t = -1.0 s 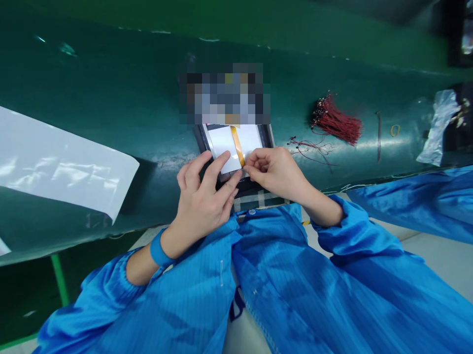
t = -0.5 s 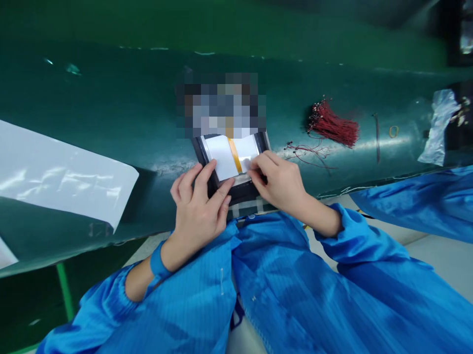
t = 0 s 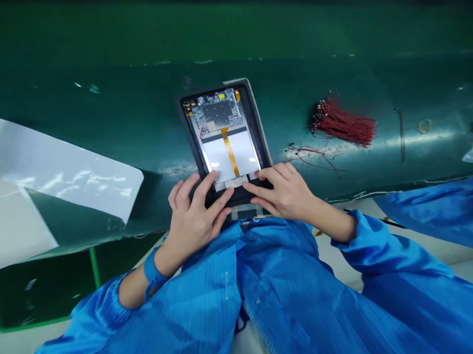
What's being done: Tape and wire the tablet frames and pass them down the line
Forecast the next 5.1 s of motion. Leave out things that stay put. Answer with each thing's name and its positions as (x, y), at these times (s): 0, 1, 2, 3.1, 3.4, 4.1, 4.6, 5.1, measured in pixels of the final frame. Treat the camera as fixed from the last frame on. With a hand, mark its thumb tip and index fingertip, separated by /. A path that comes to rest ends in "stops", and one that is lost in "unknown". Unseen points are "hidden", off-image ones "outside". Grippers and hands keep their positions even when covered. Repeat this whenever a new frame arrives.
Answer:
open black tablet frame with orange ribbon cable: (226, 144) (231, 145) (238, 149) outside stops
open black tablet frame with orange ribbon cable: hidden outside outside outside outside outside (243, 161) (238, 171)
left hand: (226, 209)/(232, 192) (198, 107)/(184, 106) (99, 94)/(80, 90) outside outside (195, 108)/(172, 112) (201, 188)/(190, 166) (204, 215)/(194, 194)
right hand: (253, 202)/(245, 186) (257, 198)/(252, 199) (258, 197)/(249, 195) (224, 168)/(229, 171) (226, 148)/(223, 152) (237, 105)/(233, 85) (237, 109)/(220, 99) (265, 170)/(268, 159)

